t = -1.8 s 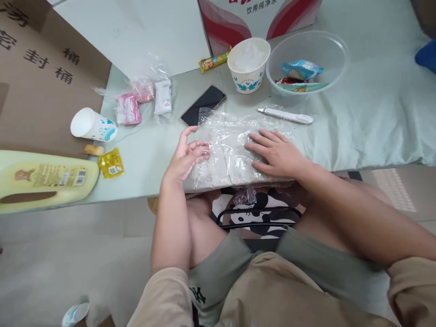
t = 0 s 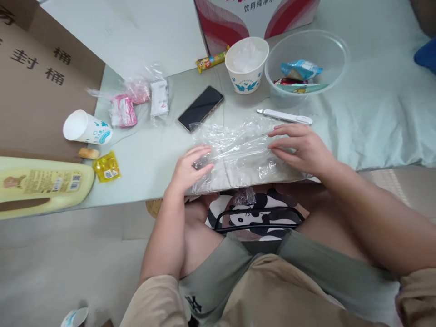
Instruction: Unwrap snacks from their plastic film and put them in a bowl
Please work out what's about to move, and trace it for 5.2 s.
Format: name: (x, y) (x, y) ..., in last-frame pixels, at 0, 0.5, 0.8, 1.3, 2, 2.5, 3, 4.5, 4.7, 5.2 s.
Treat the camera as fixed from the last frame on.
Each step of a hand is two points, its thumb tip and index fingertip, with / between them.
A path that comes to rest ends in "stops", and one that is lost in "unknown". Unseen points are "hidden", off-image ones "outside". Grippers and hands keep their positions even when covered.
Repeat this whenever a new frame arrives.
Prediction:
clear plastic film sheet: (235, 153) (236, 154) (237, 155) (233, 149) (243, 143) (244, 143) (241, 144) (245, 142) (245, 146) (244, 151)
left hand: (211, 163)/(211, 152) (205, 161)/(205, 156) (197, 155)/(191, 154) (189, 140)/(186, 135) (215, 165)/(214, 144) (218, 163)/(215, 146) (221, 171)/(215, 144) (221, 172)/(214, 142) (221, 172)/(215, 143) (214, 156)/(212, 148)
right hand: (271, 148)/(266, 152) (273, 146)/(270, 147) (281, 131)/(281, 134) (273, 142)/(277, 110) (278, 144)/(272, 129) (284, 130)/(277, 129) (254, 164)/(252, 162) (279, 159)/(278, 162) (280, 162)/(279, 165) (276, 155)/(276, 155)

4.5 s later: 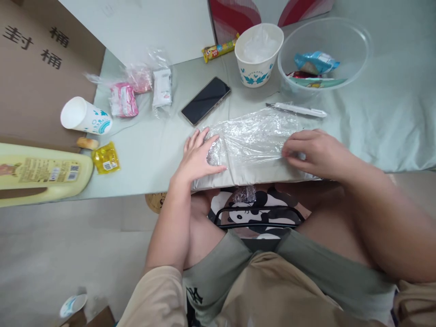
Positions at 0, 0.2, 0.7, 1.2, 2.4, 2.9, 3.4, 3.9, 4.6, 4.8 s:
clear plastic film sheet: (251, 138) (251, 142) (249, 147) (245, 147) (240, 152) (237, 152) (233, 153) (231, 161) (225, 155) (229, 153)
left hand: (224, 168)/(218, 137) (224, 168)/(219, 138) (217, 151)/(216, 143) (218, 162)/(215, 134) (211, 150)/(213, 150) (193, 153)/(195, 142) (187, 134)/(189, 138) (172, 128)/(173, 142) (172, 136)/(162, 137) (179, 139)/(165, 125)
right hand: (286, 158)/(284, 161) (287, 160)/(285, 163) (283, 153)/(283, 153) (278, 147)/(269, 147) (273, 159)/(261, 143) (273, 158)/(261, 143) (272, 159)/(262, 141) (272, 156)/(268, 158) (268, 142)/(268, 142) (270, 131)/(269, 125)

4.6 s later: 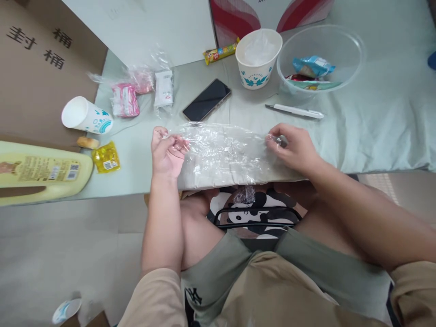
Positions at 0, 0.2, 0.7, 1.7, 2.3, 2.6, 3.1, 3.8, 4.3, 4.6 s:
clear plastic film sheet: (226, 154) (229, 152) (227, 157) (229, 160) (236, 158) (236, 158) (236, 159) (235, 159) (235, 161) (233, 158)
left hand: (174, 135)/(165, 136) (181, 138)/(167, 124) (169, 126)/(178, 140) (194, 163)/(187, 156) (204, 166)/(196, 159) (182, 149)/(179, 140) (193, 146)/(193, 143) (201, 155)/(189, 130) (200, 149)/(196, 139) (198, 142)/(193, 131)
right hand: (268, 142)/(268, 142) (270, 131)/(269, 126) (264, 157)/(260, 150) (275, 161)/(274, 162) (273, 155)/(280, 160) (276, 157)/(268, 144) (275, 158)/(264, 142) (276, 158)/(264, 141) (274, 158)/(263, 141) (271, 160)/(262, 143)

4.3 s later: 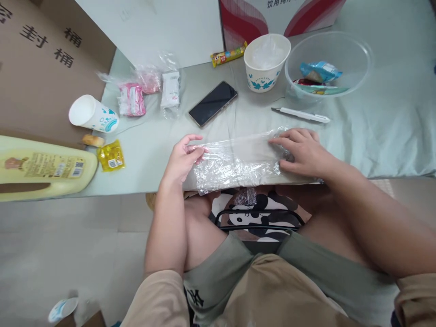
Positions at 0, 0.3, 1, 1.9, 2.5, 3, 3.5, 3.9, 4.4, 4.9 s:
clear plastic film sheet: (240, 163) (238, 159) (244, 171) (252, 143) (249, 152) (248, 151) (251, 155) (243, 153) (249, 138) (243, 136)
left hand: (205, 150)/(202, 140) (204, 143)/(199, 132) (240, 146)/(236, 127) (242, 144)/(223, 118) (242, 144)/(238, 133) (236, 155)/(238, 139) (238, 152)/(233, 154) (231, 129)/(223, 137) (241, 138)/(238, 134) (234, 133)/(233, 125)
right hand: (279, 160)/(268, 144) (275, 163)/(267, 145) (251, 172)/(253, 171) (266, 138)/(270, 116) (262, 151)/(259, 122) (267, 150)/(261, 126) (269, 146)/(266, 144) (259, 148)/(261, 135) (263, 140)/(265, 122) (265, 154)/(259, 138)

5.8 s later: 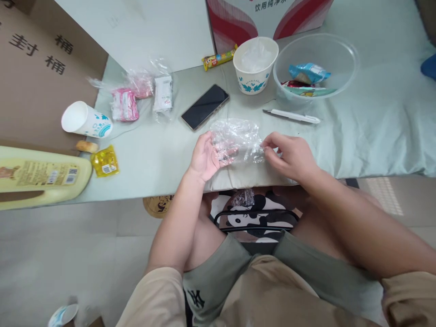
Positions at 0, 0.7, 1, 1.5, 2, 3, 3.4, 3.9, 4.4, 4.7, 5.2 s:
clear plastic film sheet: (237, 142) (238, 143) (245, 137) (248, 143) (242, 157) (239, 158) (244, 149) (245, 150) (261, 126) (246, 131) (252, 152)
left hand: (212, 127)/(224, 133) (214, 128)/(227, 136) (211, 127)/(224, 138) (230, 137)/(221, 128) (227, 137)/(227, 140) (210, 133)/(230, 135) (233, 144)/(230, 139) (224, 141)/(222, 148) (229, 136)/(217, 143) (253, 150)/(249, 141) (250, 146)/(246, 154)
right hand: (266, 150)/(263, 150) (260, 144)/(255, 135) (272, 125)/(262, 125) (295, 113)/(267, 126) (270, 133)/(258, 114) (251, 146)/(256, 145) (251, 143)/(253, 141) (268, 129)/(266, 143) (263, 137)/(274, 138) (252, 148)/(257, 152) (252, 149)/(256, 133)

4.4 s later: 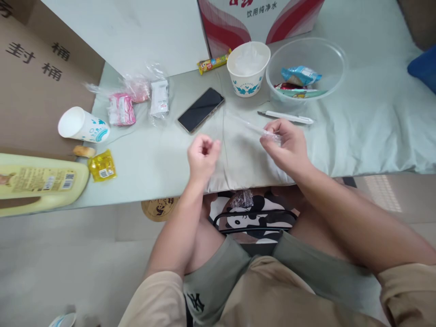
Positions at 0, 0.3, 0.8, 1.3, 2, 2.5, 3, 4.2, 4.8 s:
clear plastic film sheet: (255, 128) (240, 133) (247, 153) (317, 50) hidden hidden (246, 70) stops
white snack packet wrapped in film: (159, 96) (159, 96) (159, 96) (159, 96) (159, 96) (159, 96) (159, 96) (216, 160) (225, 161)
left hand: (224, 139)/(213, 145) (248, 151)/(245, 143) (245, 148)/(242, 155) (239, 145)/(239, 153) (238, 146)/(237, 156) (237, 147)/(233, 158) (246, 162)/(243, 163) (212, 143)/(201, 135) (219, 134)/(211, 134)
right hand: (258, 138)/(268, 139) (247, 149)/(252, 153) (247, 151)/(251, 134) (322, 56)/(323, 56) (245, 85)/(245, 85) (203, 66)/(212, 63) (167, 126)/(161, 117) (225, 182)/(224, 182) (252, 172)/(228, 161)

